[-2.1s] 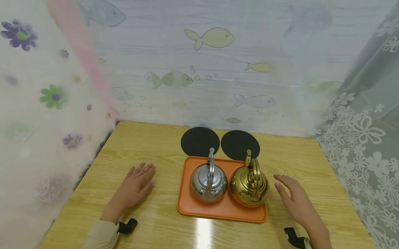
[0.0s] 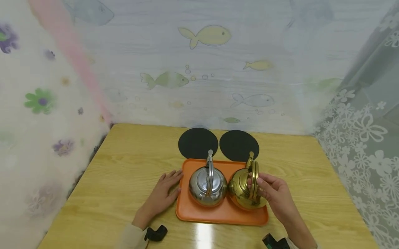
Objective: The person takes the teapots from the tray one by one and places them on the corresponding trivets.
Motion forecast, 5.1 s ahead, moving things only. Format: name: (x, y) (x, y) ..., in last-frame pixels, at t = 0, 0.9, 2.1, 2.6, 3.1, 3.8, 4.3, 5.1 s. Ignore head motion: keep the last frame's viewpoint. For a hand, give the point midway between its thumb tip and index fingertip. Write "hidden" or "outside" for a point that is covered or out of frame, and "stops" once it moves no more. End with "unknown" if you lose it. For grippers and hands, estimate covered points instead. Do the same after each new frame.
gold teapot: (247, 187) (247, 187) (247, 185) (247, 182) (246, 179) (246, 176) (245, 174) (244, 171)
right hand: (253, 177) (250, 178) (249, 174) (250, 172) (249, 168) (249, 165) (247, 164) (245, 159)

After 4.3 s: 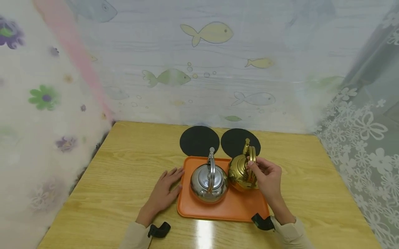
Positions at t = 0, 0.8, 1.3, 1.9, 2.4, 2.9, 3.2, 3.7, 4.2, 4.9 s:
gold teapot: (246, 172) (244, 168) (245, 168) (245, 166) (245, 163) (244, 159) (244, 157) (243, 154) stops
right hand: (248, 161) (246, 156) (246, 155) (247, 154) (246, 149) (246, 146) (246, 145) (246, 142) (246, 139) (245, 138)

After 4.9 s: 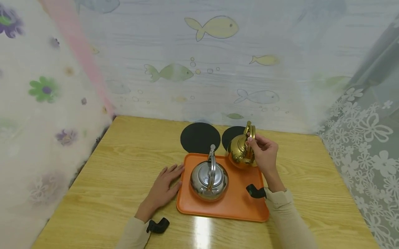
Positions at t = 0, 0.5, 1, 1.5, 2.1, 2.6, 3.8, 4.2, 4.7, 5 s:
gold teapot: (244, 149) (243, 149) (243, 147) (243, 145) (242, 142) stops
right hand: (247, 137) (246, 136) (247, 133) (246, 131) (246, 128) (244, 127) (246, 124) stops

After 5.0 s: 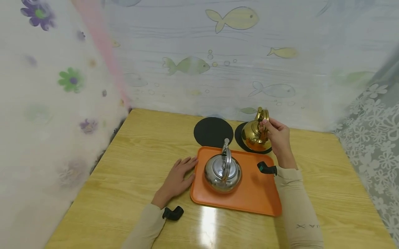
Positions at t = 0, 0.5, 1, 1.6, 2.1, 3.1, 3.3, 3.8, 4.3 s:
right hand: (261, 118) (269, 119) (264, 127) (250, 142) (238, 153) (224, 157) (223, 157) stops

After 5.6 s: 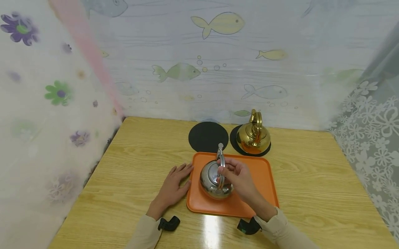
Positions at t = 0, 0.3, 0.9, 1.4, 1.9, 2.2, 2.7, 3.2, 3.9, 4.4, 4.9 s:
silver teapot: (218, 178) (217, 178) (217, 178) (216, 178) (214, 174) (214, 171) (213, 168) (215, 163) (212, 155) stops
right hand: (216, 166) (216, 166) (217, 166) (215, 166) (213, 162) (213, 159) (213, 154) (213, 148) (211, 140) stops

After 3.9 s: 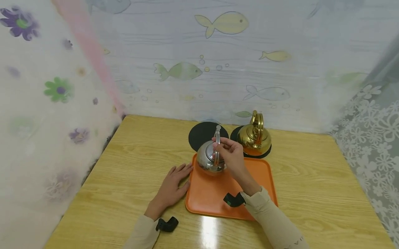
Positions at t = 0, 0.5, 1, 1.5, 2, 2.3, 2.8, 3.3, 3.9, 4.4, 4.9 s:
silver teapot: (212, 156) (212, 155) (212, 154) (211, 152) (212, 150) (211, 149) (211, 149) (210, 147) (210, 146) stops
right hand: (212, 141) (212, 139) (211, 138) (211, 137) (211, 135) (210, 134) (209, 132) (209, 130) (209, 127) (209, 126) (208, 124)

